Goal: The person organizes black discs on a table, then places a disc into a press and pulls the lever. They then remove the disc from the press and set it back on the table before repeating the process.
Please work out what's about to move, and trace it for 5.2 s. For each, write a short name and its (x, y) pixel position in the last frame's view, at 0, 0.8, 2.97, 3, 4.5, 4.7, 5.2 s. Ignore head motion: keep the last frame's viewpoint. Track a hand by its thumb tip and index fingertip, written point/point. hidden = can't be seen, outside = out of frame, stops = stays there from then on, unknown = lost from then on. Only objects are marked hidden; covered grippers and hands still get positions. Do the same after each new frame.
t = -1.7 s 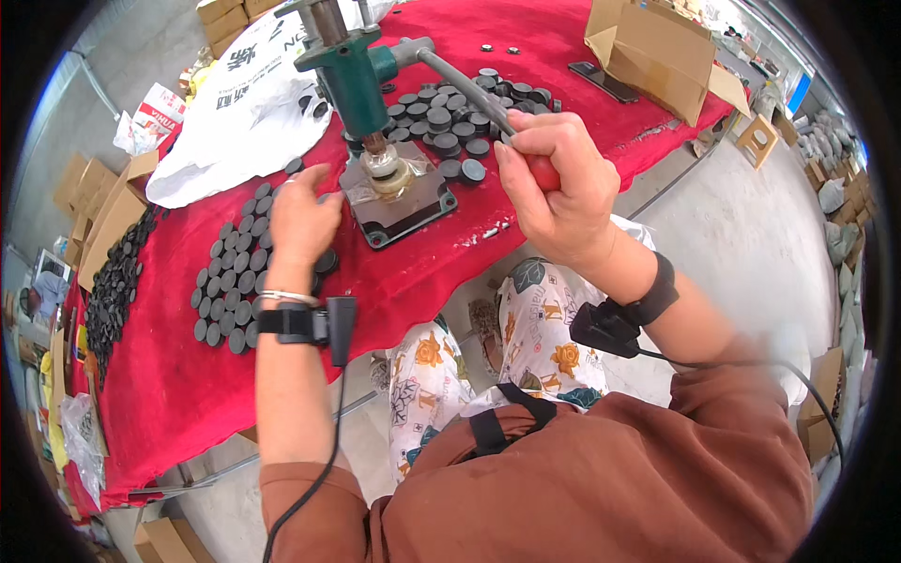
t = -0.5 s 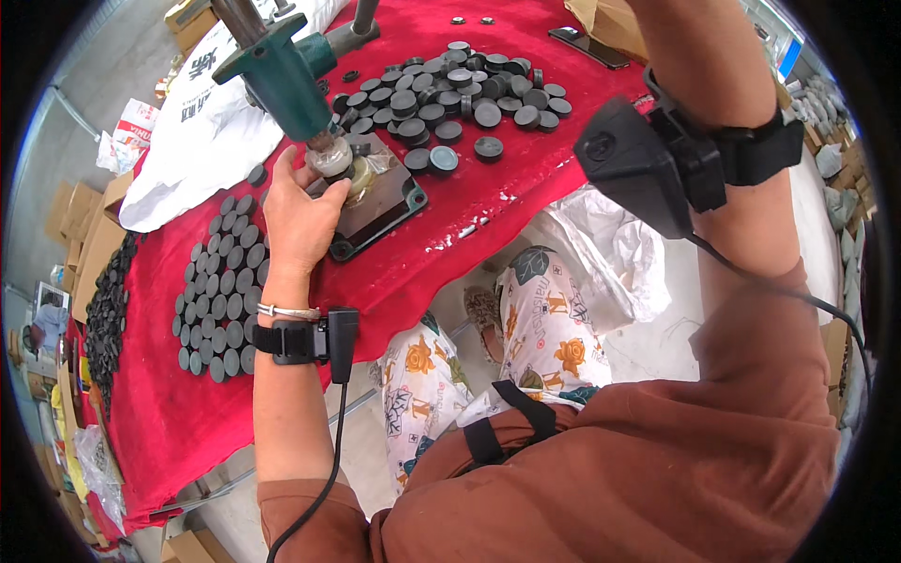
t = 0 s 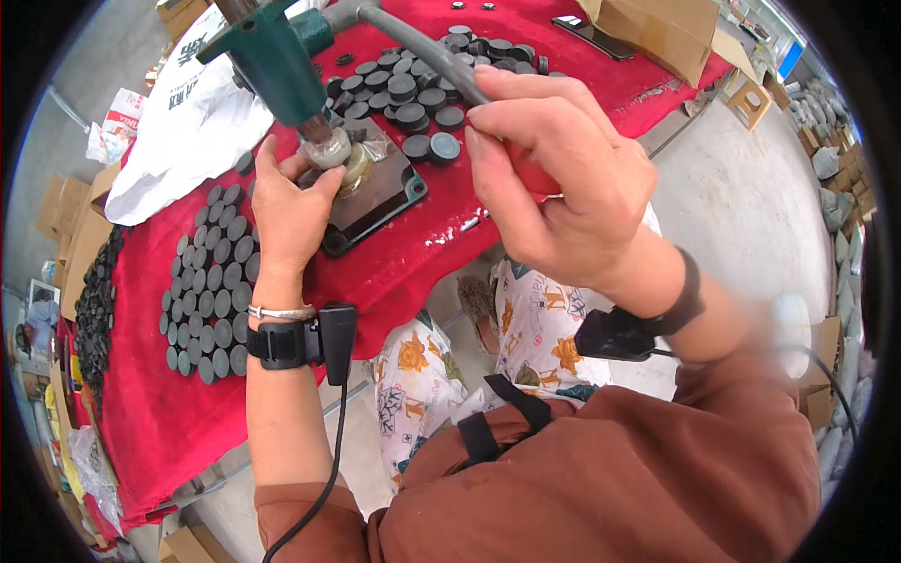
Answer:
metal press lever with red knob: (462, 77) outside outside outside outside outside outside
black disc: (318, 175) (359, 138) (359, 138) (359, 138) hidden hidden hidden
black disc: hidden (269, 192) (330, 166) (330, 166) (330, 166) (330, 166) hidden
black disc: hidden hidden (266, 214) (274, 210) (336, 158) stops
black disc: hidden hidden hidden hidden (231, 192) (235, 188) (318, 164)
left hand: (338, 169)/(280, 140) (273, 203)/(262, 179) (278, 224)/(259, 201) (282, 220)/(261, 196) (240, 197)/(227, 186) (240, 198)/(231, 184) (312, 189)/(288, 155)
right hand: (484, 113)/(480, 102) outside unknown

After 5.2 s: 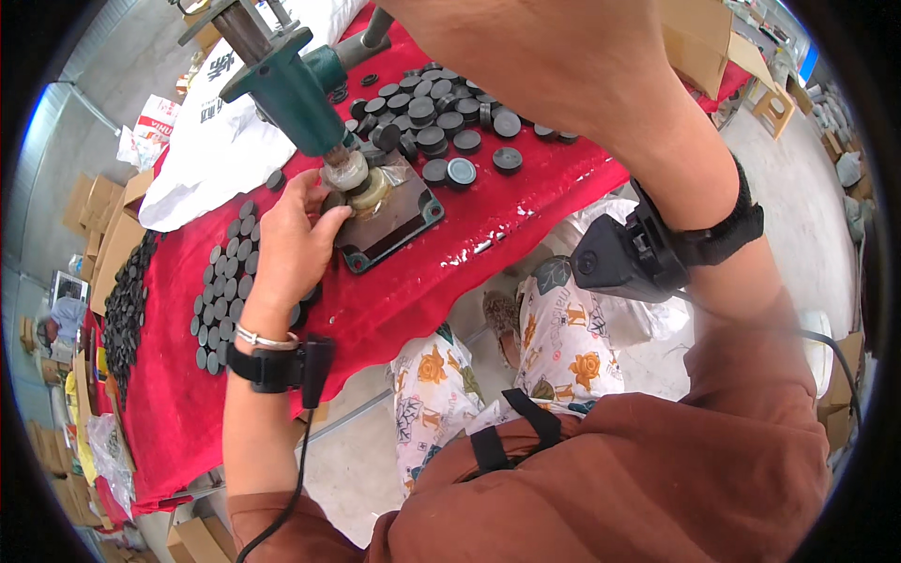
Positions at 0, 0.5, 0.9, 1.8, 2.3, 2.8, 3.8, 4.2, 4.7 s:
metal press lever with red knob: (380, 24) (381, 35) (377, 40) (445, 97) (444, 62) (438, 50) (429, 81) (422, 64) (380, 18)
black disc: (332, 203) (347, 196) (345, 194) (347, 181) (347, 181) (347, 181) hidden hidden hidden
black disc: (275, 180) (275, 180) (275, 180) (280, 179) (317, 211) (341, 199) (342, 196) (347, 192) (336, 199)
left hand: (338, 209)/(315, 176) (354, 198)/(313, 167) (359, 188)/(308, 162) (286, 185)/(275, 181) (318, 226)/(308, 204) (352, 211)/(313, 176) (359, 193)/(322, 164) (363, 198)/(326, 166) (364, 206)/(313, 183)
right hand: outside outside outside (482, 174)/(493, 150) (466, 97)/(478, 59) (432, 60)/(454, 22) (467, 124)/(476, 129) (471, 114)/(482, 114) outside

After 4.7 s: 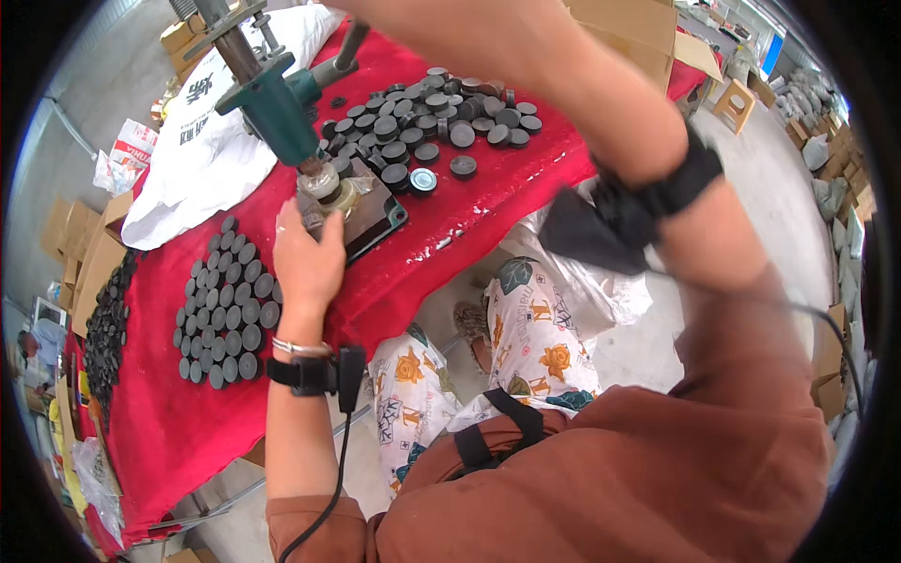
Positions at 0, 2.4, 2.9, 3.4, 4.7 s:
metal press lever with red knob: (352, 42) hidden hidden (349, 56) (345, 63)
black disc: hidden (277, 215) (316, 206) (323, 201) (335, 185)
left hand: (336, 216)/(289, 197) (274, 220)/(269, 196) (318, 213)/(306, 186) (329, 207)/(285, 176) (280, 251)/(263, 231)

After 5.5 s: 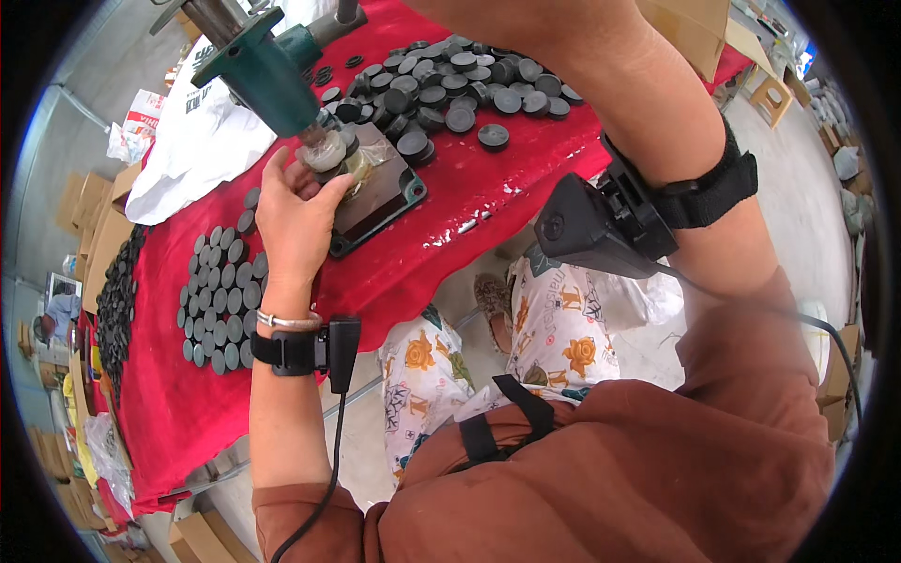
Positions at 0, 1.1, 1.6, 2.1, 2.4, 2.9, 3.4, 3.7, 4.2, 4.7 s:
metal press lever with red knob: (348, 8) (426, 68) (409, 58) (346, 12) (348, 9) (348, 3) (430, 76) (420, 58) (345, 12) (327, 24)
black disc: (253, 198) (254, 194) (307, 195) (315, 186) (325, 177) (323, 175) (324, 177) (335, 168) stops
black disc: hidden hidden hidden hidden hidden hidden hidden (272, 237) (295, 203) (321, 175)
left hand: (343, 171)/(291, 146) (258, 197)/(245, 180) (312, 202)/(279, 165) (327, 185)/(272, 163) (345, 172)/(279, 152) (346, 170)/(280, 155) (348, 172)/(281, 156) (284, 239)/(262, 224) (302, 208)/(270, 182) (345, 168)/(293, 151)
right hand: outside (437, 138)/(465, 119) (428, 122)/(444, 81) outside outside outside (449, 134)/(466, 113) (443, 117)/(456, 91) outside outside

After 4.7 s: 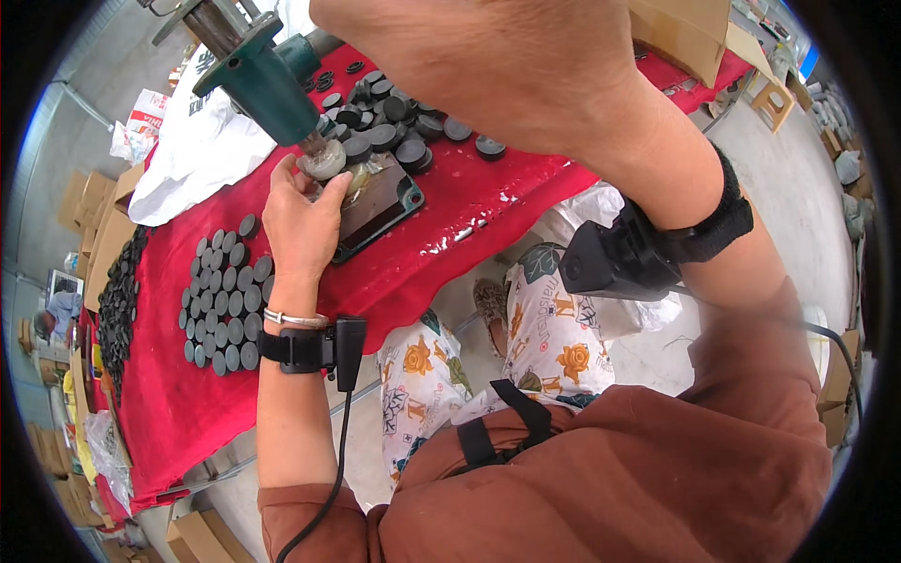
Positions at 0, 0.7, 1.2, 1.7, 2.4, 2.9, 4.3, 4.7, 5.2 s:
metal press lever with red knob: (324, 39) (418, 82) outside outside stops
black disc: (321, 183) (329, 186) (348, 166) stops
black disc: hidden hidden hidden hidden hidden hidden (484, 177) (479, 167) (462, 164)
left hand: (344, 175)/(294, 158) (344, 184)/(284, 167) (239, 227)/(226, 212) (240, 558)/(194, 523) outside outside (399, 212)/(450, 203) (396, 213)/(440, 199) (385, 216)/(426, 198)
right hand: outside (429, 156)/(447, 137) unknown

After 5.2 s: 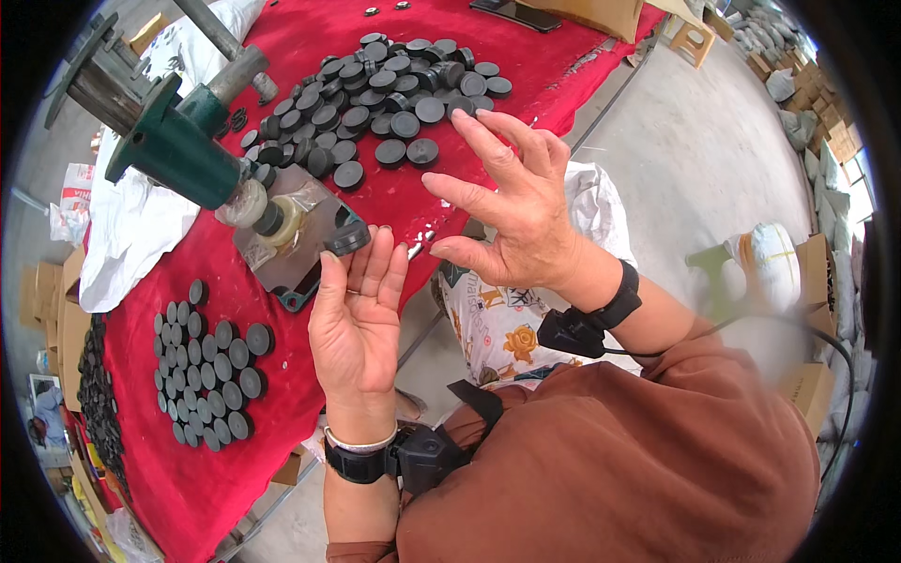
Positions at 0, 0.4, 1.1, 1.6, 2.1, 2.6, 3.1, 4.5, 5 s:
metal press lever with red knob: (208, 25) (208, 25) (208, 25) (231, 42) (223, 44) (240, 60) (301, 123) (214, 103) (321, 136)
black disc: (348, 239) (346, 236) (212, 335) (245, 248) (247, 238) (249, 241) (259, 195) stops
black disc: hidden hidden hidden hidden hidden hidden (222, 334) (250, 242) (263, 230)
left hand: (311, 263)/(345, 235) (332, 256)/(368, 232) (280, 341)/(249, 324) (270, 244)/(241, 223) (277, 220)/(232, 198) (278, 226)/(227, 201) (235, 325)/(211, 314) (270, 223)/(212, 213) (253, 273)/(206, 251)
right hand: (431, 253)/(436, 183) (382, 251)/(357, 220) outside unknown

